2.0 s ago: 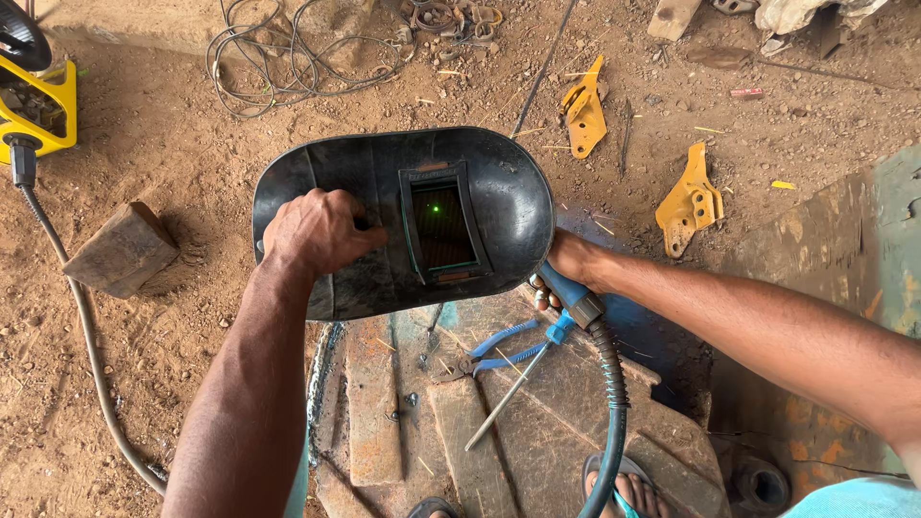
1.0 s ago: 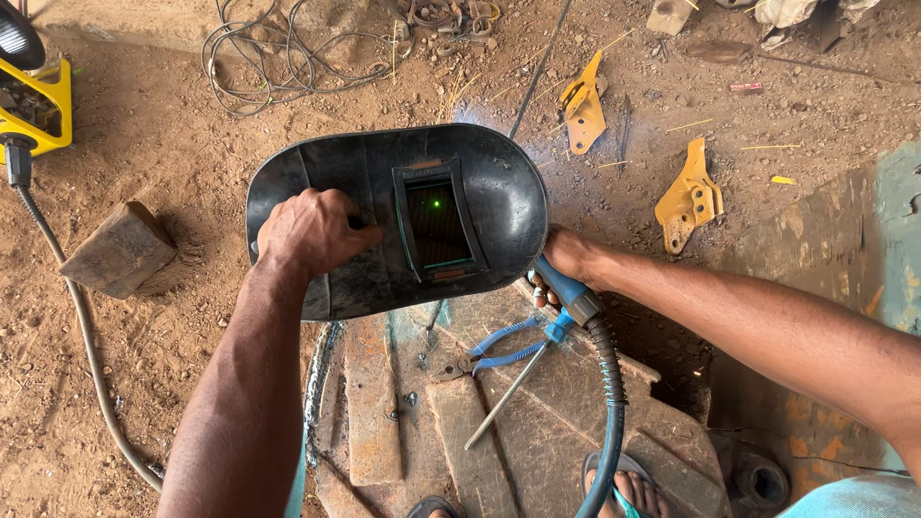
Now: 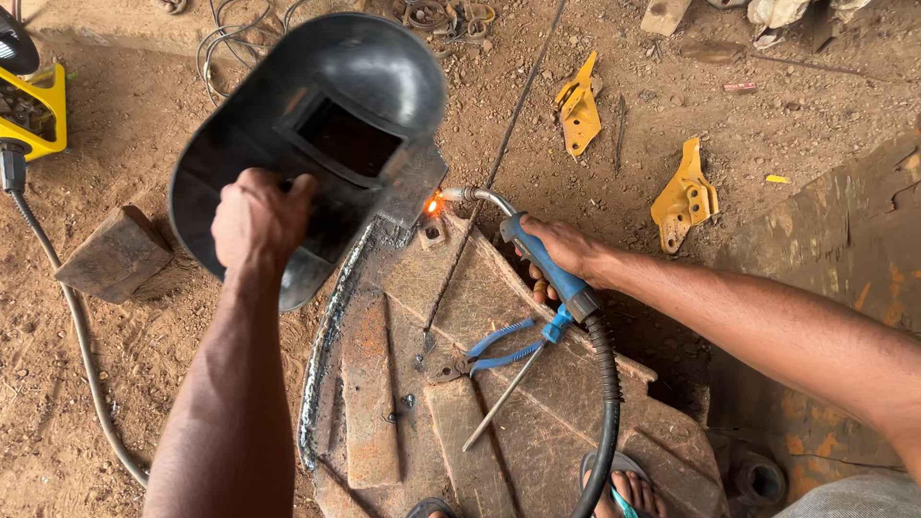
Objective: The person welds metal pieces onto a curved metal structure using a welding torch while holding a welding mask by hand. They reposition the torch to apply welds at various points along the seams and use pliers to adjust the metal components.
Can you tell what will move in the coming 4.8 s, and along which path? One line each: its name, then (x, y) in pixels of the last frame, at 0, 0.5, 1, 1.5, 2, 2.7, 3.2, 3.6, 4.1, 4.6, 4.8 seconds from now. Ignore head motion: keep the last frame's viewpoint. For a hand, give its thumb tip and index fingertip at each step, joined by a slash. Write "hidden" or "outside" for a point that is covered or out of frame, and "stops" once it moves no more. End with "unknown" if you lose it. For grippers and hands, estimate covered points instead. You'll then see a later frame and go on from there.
black welding mask: (308, 155) (320, 179) (411, 206) (411, 217) (408, 220) (406, 220) (377, 352) (357, 351) (457, 382) (430, 417) (430, 417)
blue-handled welding torch: (541, 256) (544, 255) (555, 271) (561, 276) (560, 279) (564, 276) (576, 230) (592, 218) (622, 243) (609, 244) (614, 242)
left hand: (311, 181)/(283, 195) (320, 199)/(288, 209) (383, 227)/(365, 227) (387, 235)/(366, 228) (387, 238)/(366, 229) (386, 237)/(360, 227) (347, 315)/(312, 312) (328, 231)/(299, 222) (308, 223)/(285, 211) (292, 237)/(299, 210) (270, 169)/(239, 178)
right hand: (528, 217)/(523, 255) (530, 213)/(524, 252) (517, 224)/(526, 251) (515, 241)/(527, 263) (517, 240)/(529, 261) (528, 238)/(532, 264) (553, 202)/(557, 218) (568, 199)/(580, 209) (596, 227)/(610, 236) stops

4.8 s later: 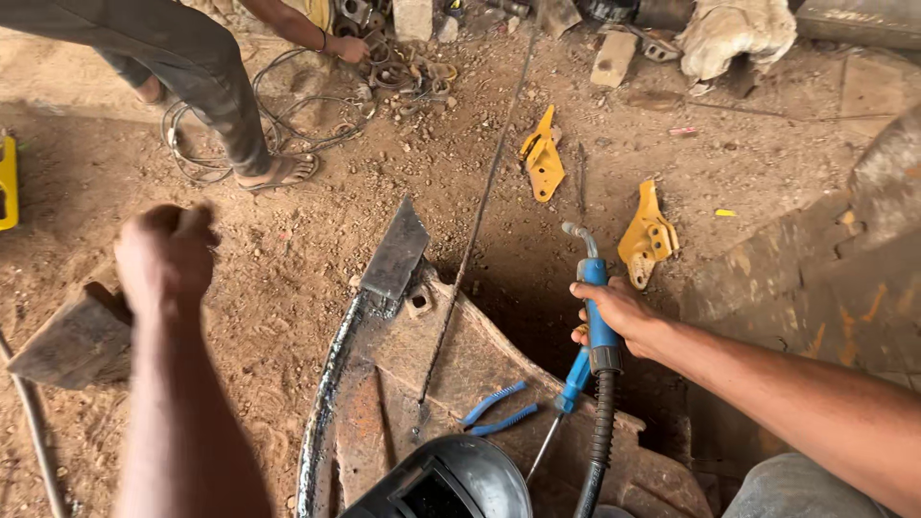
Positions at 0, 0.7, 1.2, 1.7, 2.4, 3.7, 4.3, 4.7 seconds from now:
bent metal rod: hidden hidden hidden hidden (113, 175) (262, 211) (258, 238) (227, 263)
left hand: (245, 257)/(210, 269) (315, 323)/(304, 338) (319, 322)/(309, 333) (323, 322)/(312, 332) (214, 252)/(203, 267) (155, 210)/(174, 218) (189, 223)/(207, 226) (163, 243)/(179, 245)

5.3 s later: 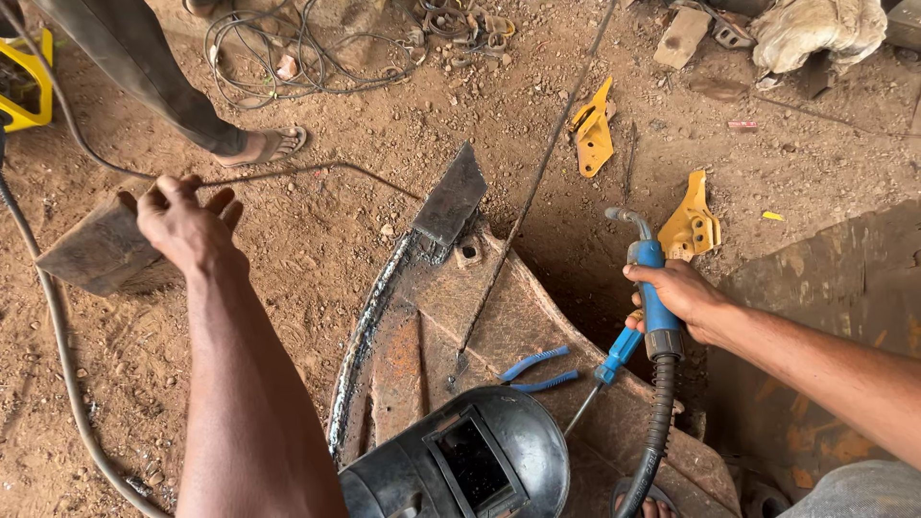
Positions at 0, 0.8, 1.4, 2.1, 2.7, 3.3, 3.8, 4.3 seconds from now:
blue-handled welding torch: (655, 285) (650, 286) (643, 286) (638, 281) (629, 277) (572, 261) (585, 262) (586, 267)
left hand: (166, 184)/(175, 178) (319, 227)/(289, 223) (337, 227)/(304, 218) (343, 242)/(324, 243) (337, 251)/(319, 251) (324, 255)/(306, 254) (290, 260)/(272, 258) (299, 253)/(279, 254)
right hand: (626, 272)/(636, 282) (623, 274)/(636, 281) (617, 272)/(630, 278) (613, 267)/(627, 272) (603, 263)/(616, 269) (553, 248)/(559, 250) (565, 248)/(569, 252) (566, 257)/(572, 261)

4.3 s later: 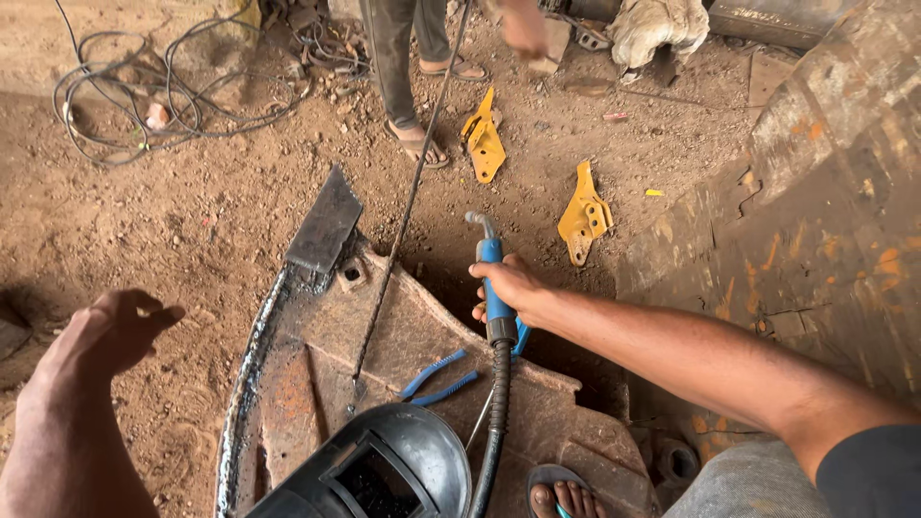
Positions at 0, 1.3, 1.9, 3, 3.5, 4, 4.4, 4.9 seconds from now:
short dark metal rod: hidden (328, 55) (294, 46) (586, 87) stops
left hand: (178, 307)/(158, 311) (331, 91)/(359, 84) (264, 56)/(321, 62) (151, 72)/(249, 85) (252, 283)/(201, 315) (255, 281)/(219, 313) (243, 300)/(211, 308) (220, 312)/(191, 328)
right hand: (472, 272)/(480, 275) (480, 273)/(488, 276) (482, 270)/(491, 274) (488, 268)/(502, 266) (489, 269)/(503, 270) (487, 273)/(499, 273) stops

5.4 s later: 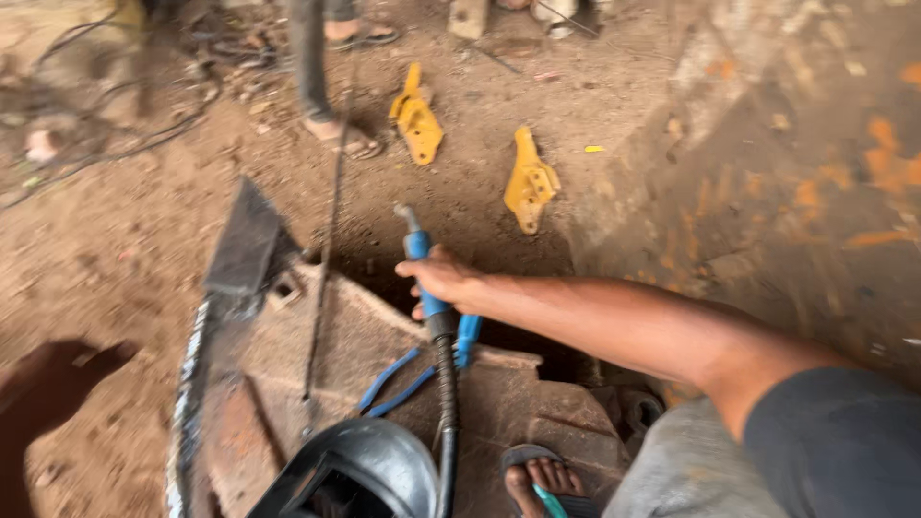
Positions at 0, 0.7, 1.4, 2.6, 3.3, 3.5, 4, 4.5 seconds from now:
blue-handled welding torch: (426, 273) (445, 271) (454, 268) (441, 261) stops
long straight rusty rod: (566, 19) hidden hidden hidden outside (384, 17) (175, 79) outside
left hand: (136, 344)/(103, 366) (161, 330)/(131, 350) (183, 315)/(140, 345) (155, 194)/(138, 220) (394, 37)/(345, 16) (386, 49)/(325, 14) (162, 103)/(157, 112) outside
right hand: (402, 270)/(420, 265) (420, 265)/(437, 264) (430, 265)/(445, 266) (416, 255)/(429, 260) (419, 249)/(436, 251) stops

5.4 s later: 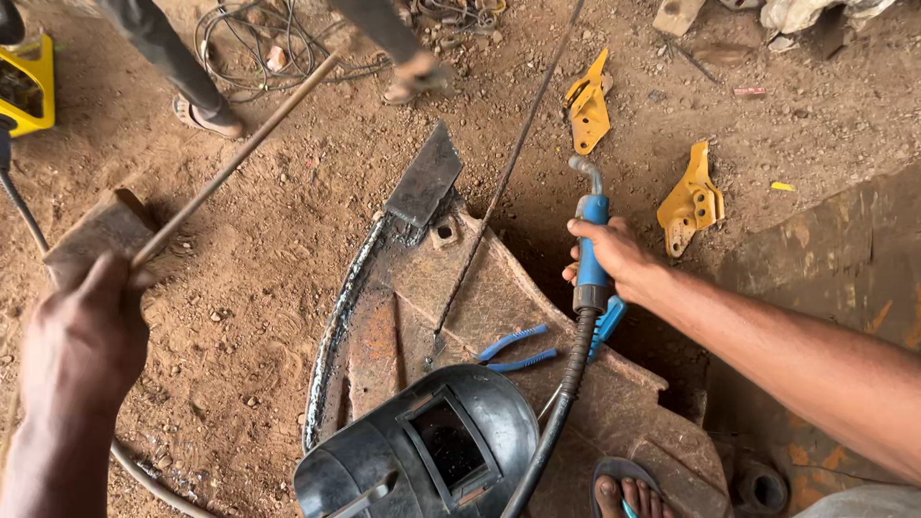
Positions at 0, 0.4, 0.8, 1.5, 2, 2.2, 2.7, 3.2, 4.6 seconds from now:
blue-handled welding torch: (591, 240) (616, 236) (648, 265) (668, 288) (667, 280) (664, 276) (667, 233) (575, 283) (505, 305)
long straight rusty rod: (144, 256) (239, 259) (248, 190) (293, 137) (302, 158) (316, 197) (295, 195) (277, 160) (300, 165)
left hand: (146, 278)/(137, 288) (241, 261)/(234, 276) (267, 198)/(250, 206) (286, 142)/(281, 144) (294, 160)/(307, 169) (307, 186)/(317, 185) (313, 203)/(319, 199) (255, 148)/(267, 146) (275, 158)/(280, 149)
right hand: (573, 227)/(588, 231) (594, 221)/(607, 226) (624, 247)/(629, 256) (649, 265)/(652, 278) (647, 257)/(649, 270) (643, 254)/(646, 268) (659, 222)/(625, 205) (545, 285)/(542, 271) (490, 331)/(508, 308)

